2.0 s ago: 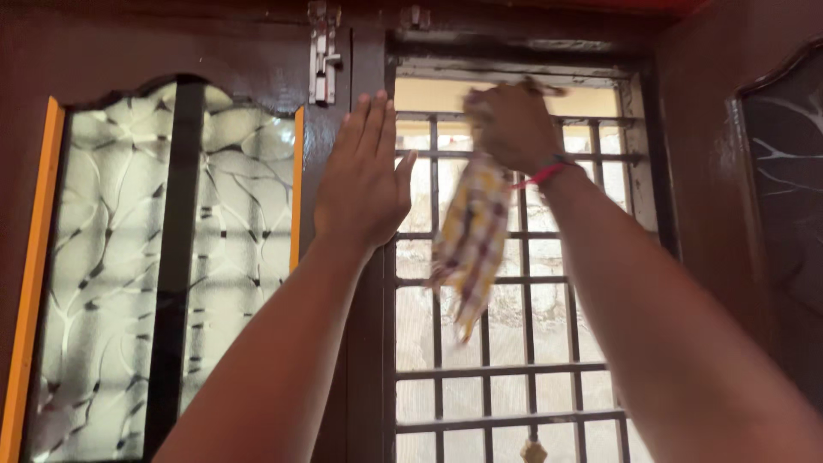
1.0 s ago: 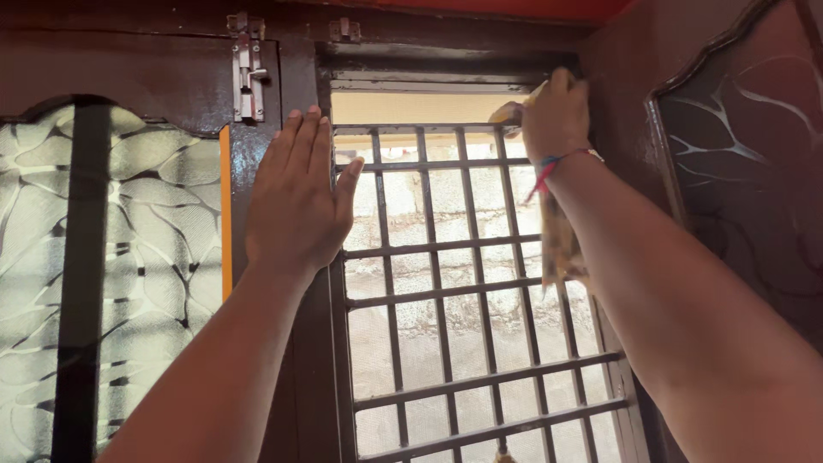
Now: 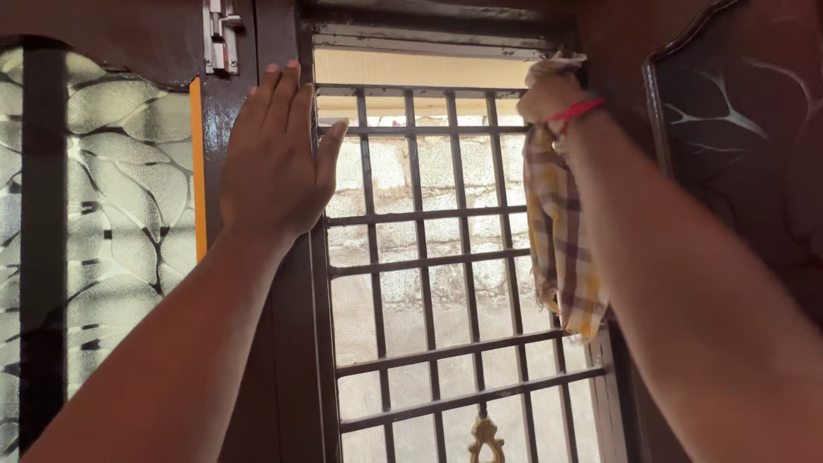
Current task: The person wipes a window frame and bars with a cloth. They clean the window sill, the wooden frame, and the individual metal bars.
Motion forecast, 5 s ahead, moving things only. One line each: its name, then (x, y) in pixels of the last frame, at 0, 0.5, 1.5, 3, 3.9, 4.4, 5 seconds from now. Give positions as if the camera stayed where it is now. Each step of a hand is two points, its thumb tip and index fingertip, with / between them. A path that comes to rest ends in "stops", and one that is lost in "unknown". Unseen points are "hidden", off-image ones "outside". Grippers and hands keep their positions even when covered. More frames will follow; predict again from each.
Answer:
yellow and maroon checkered cloth: (556, 206) (555, 201) (452, 219) (380, 233) (332, 279) (360, 292) (363, 297)
left hand: (339, 127)/(305, 88) (335, 124)/(299, 87) (335, 122)/(303, 95) (301, 111)/(273, 62) (294, 109)/(280, 71) (302, 114)/(280, 75) (296, 110)/(287, 81)
right hand: (532, 96)/(534, 91) (498, 109)/(515, 97) (450, 100)/(471, 83) (327, 90)/(346, 88) (331, 149)/(326, 143) (333, 188)/(328, 184) (324, 191)/(321, 181)

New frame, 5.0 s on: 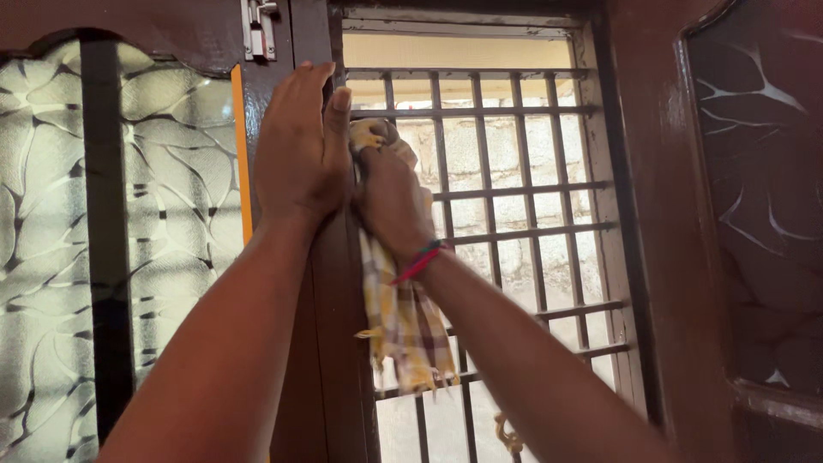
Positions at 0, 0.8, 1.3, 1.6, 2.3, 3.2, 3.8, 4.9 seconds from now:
yellow and maroon checkered cloth: (396, 277) (400, 258) (414, 251) (408, 261) (439, 273) (426, 257) (442, 262) (429, 256)
left hand: (343, 94)/(328, 68) (339, 96)/(336, 81) (347, 100)/(339, 85) (354, 99)/(338, 82) (361, 139)/(334, 85) (357, 180)/(334, 133) (340, 182)/(325, 134) (356, 192)/(340, 142)
right hand: (358, 175)/(355, 165) (381, 126)/(387, 137) (383, 132)/(375, 141) (371, 135)/(385, 150) (386, 221)/(373, 213) (438, 138)/(448, 116) (439, 147)/(437, 128) (419, 139)/(437, 136)

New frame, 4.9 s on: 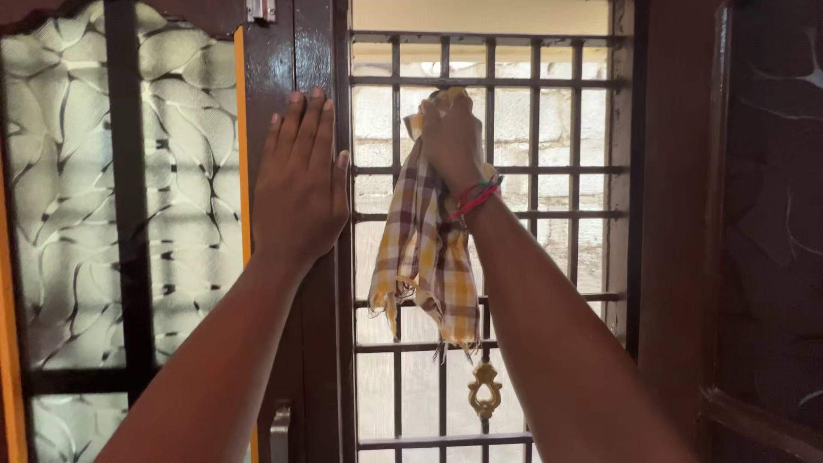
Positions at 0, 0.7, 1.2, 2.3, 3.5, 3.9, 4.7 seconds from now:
yellow and maroon checkered cloth: (427, 225) (509, 250) (431, 242) (496, 219) (456, 278) (506, 258) (490, 252)
left hand: (340, 157)/(327, 107) (394, 210)/(394, 144) (399, 223)/(372, 122) (404, 220)/(381, 144) (476, 184)/(500, 144) (500, 153)/(482, 112) (495, 151)/(476, 107)
right hand: (427, 106)/(448, 103) (490, 154)/(501, 156) (428, 113)/(446, 126) (503, 87)/(486, 106) (529, 170)/(552, 166) (540, 169)/(552, 167) (510, 297)/(528, 291)

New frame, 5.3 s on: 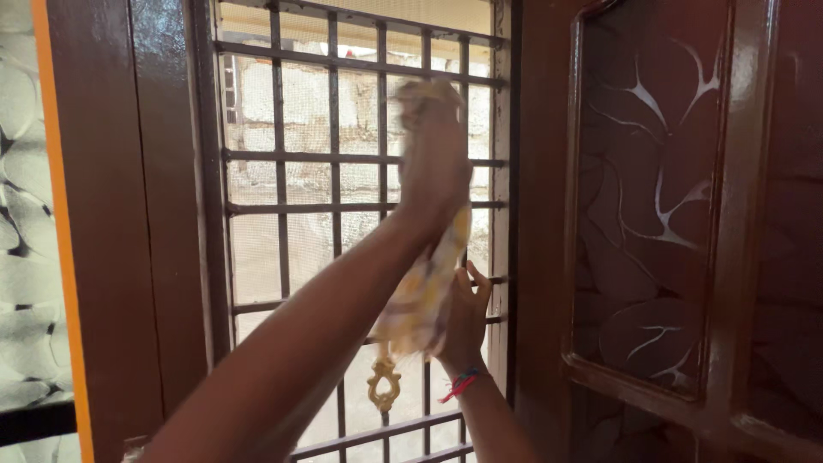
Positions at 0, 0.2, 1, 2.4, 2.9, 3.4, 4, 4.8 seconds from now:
yellow and maroon checkered cloth: (431, 244) (455, 242) (437, 237) (444, 247) (470, 236) (477, 257) (475, 257) (475, 309)
left hand: (440, 130)/(440, 75) (442, 126)/(422, 77) (431, 127)/(405, 101) (471, 136)/(459, 103) (486, 114)/(453, 100) (493, 157)/(494, 93) (489, 166)/(508, 122) (437, 260)/(439, 221)
right hand: (418, 288)/(423, 273) (413, 287)/(420, 270) (412, 292)/(426, 262) (424, 292)/(457, 252) (424, 293)/(451, 255) (424, 296)/(448, 258) (428, 290)/(449, 253) (449, 335)/(469, 293)

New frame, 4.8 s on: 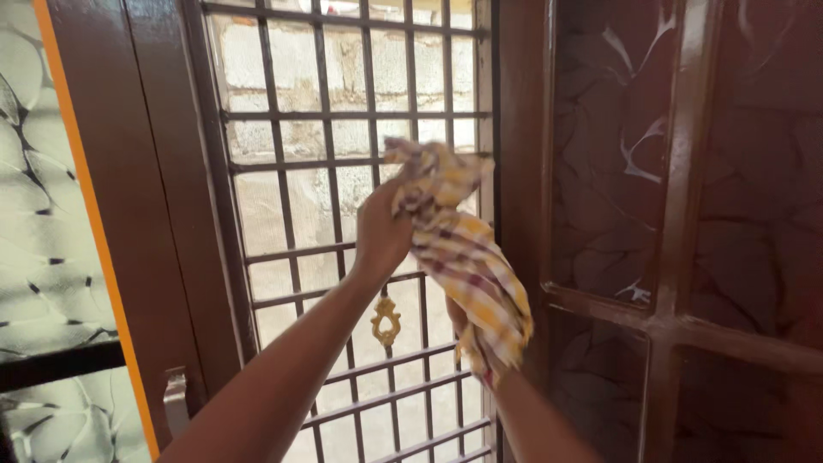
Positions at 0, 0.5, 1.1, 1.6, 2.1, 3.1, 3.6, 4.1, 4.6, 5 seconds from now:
yellow and maroon checkered cloth: (463, 251) (432, 238) (458, 201) (431, 217) (439, 224) (439, 247) (364, 243) (392, 241) (348, 256) (364, 251)
left hand: (428, 209)/(428, 173) (321, 192)/(323, 163) (229, 206)/(219, 136) (234, 206)/(216, 136) (235, 205)/(217, 142) (232, 203)/(217, 149) (229, 203)/(216, 153) stops
right hand: (440, 274)/(457, 238) (450, 161)/(476, 120) (433, 180)/(425, 144) (424, 130)/(423, 113) (411, 161)/(406, 139) (404, 139)/(418, 150) (360, 154)/(384, 145) (359, 135)/(386, 138) (304, 138)/(327, 156) (316, 137)/(329, 140)

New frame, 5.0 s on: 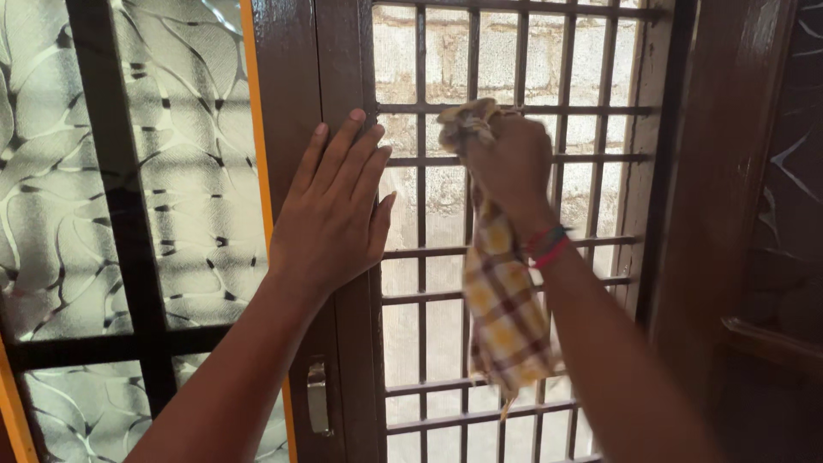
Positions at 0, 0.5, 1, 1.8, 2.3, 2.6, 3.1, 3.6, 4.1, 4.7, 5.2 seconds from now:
yellow and maroon checkered cloth: (496, 257) (488, 276) (414, 273) (436, 266) (446, 271) (417, 274) (462, 264) (487, 281) (604, 260) stops
left hand: (390, 198)/(384, 150) (361, 171)/(338, 109) (389, 194)/(345, 118) (386, 186)/(363, 131) (385, 187)/(358, 135) (382, 187)/(362, 140) (390, 186)/(364, 143) (391, 182)/(368, 148) (388, 185)/(362, 155) (389, 184)/(363, 156) (389, 184)/(362, 146)
right hand: (460, 133)/(469, 136) (437, 200)/(428, 183) (391, 172)/(387, 140) (408, 187)/(394, 154) (406, 191)/(411, 167) (395, 189)/(397, 163) (421, 182)/(435, 183) (469, 192)/(445, 164) (589, 182)/(601, 160) (603, 172)/(616, 159) (588, 172)/(602, 167)

